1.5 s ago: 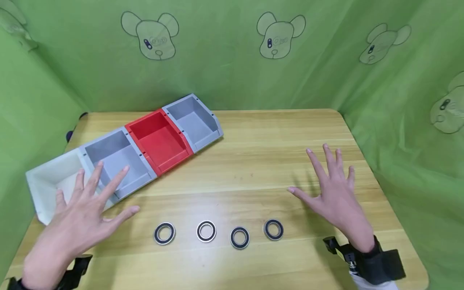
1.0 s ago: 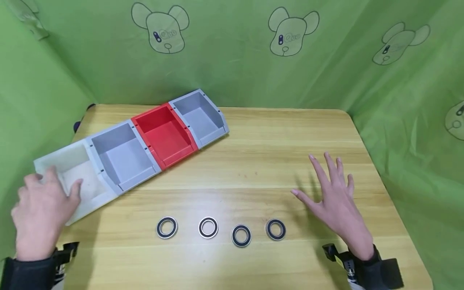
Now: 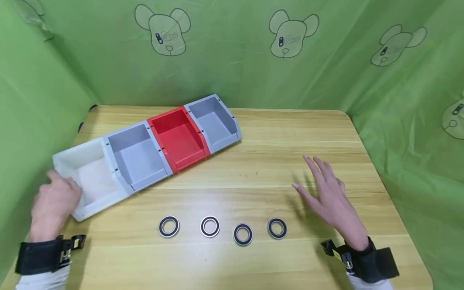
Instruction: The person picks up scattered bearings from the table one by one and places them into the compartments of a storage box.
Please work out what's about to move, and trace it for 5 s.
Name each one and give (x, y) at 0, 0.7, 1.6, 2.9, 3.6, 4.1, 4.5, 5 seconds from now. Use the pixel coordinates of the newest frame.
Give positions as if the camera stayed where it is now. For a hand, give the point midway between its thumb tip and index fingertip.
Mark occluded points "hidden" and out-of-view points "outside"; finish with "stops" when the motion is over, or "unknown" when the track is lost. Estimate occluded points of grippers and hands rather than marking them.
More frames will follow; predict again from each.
four-compartment storage box: (157, 148) (201, 160) (225, 168) stops
black and silver bearing: (277, 229) (277, 229) (277, 229) (277, 226) (289, 204) (300, 176) (293, 163) (287, 161)
left hand: (60, 177) (116, 162) (143, 159) stops
right hand: (301, 171) (291, 151) (306, 157) (271, 226) (282, 205) (293, 178) (288, 163) (282, 162)

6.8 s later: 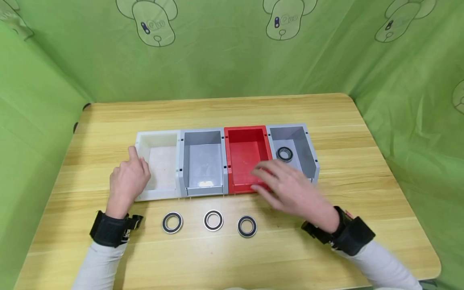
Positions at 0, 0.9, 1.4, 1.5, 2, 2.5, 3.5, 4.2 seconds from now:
black and silver bearing: (246, 226) (246, 227) (246, 228) (247, 228) (247, 226) (251, 210) (257, 153) (245, 145)
right hand: (253, 182) (240, 231) (241, 231) (241, 231) (241, 229) (245, 214) (250, 158) (240, 149)

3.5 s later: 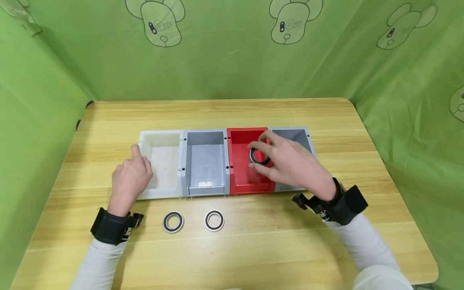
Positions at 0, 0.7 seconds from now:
black and silver bearing: (260, 154) (248, 146)
right hand: (252, 159) (243, 150)

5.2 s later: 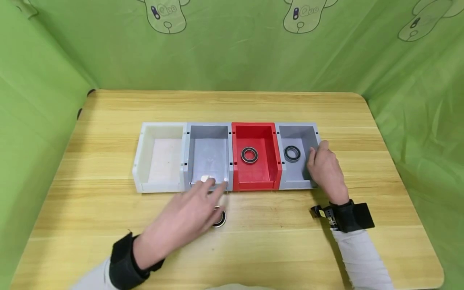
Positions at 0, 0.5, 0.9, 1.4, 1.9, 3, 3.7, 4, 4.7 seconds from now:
black and silver bearing: (217, 217) (217, 214) (217, 214) (216, 213) (212, 198) (212, 158) stops
left hand: (227, 196) (223, 217) (219, 219) (219, 219) (215, 203) (217, 163) (218, 161) (219, 161) (199, 171)

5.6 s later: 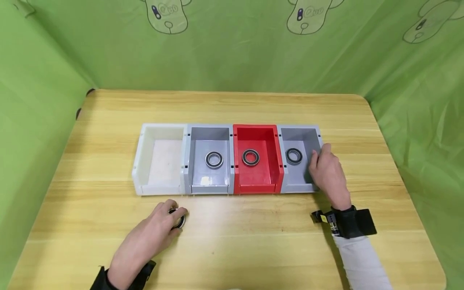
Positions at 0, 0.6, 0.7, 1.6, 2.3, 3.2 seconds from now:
black and silver bearing: (175, 219) (176, 219) (176, 220) (170, 209) (161, 173) (168, 152)
left hand: (185, 222) (184, 223) (184, 224) (179, 211) (169, 176) (176, 158)

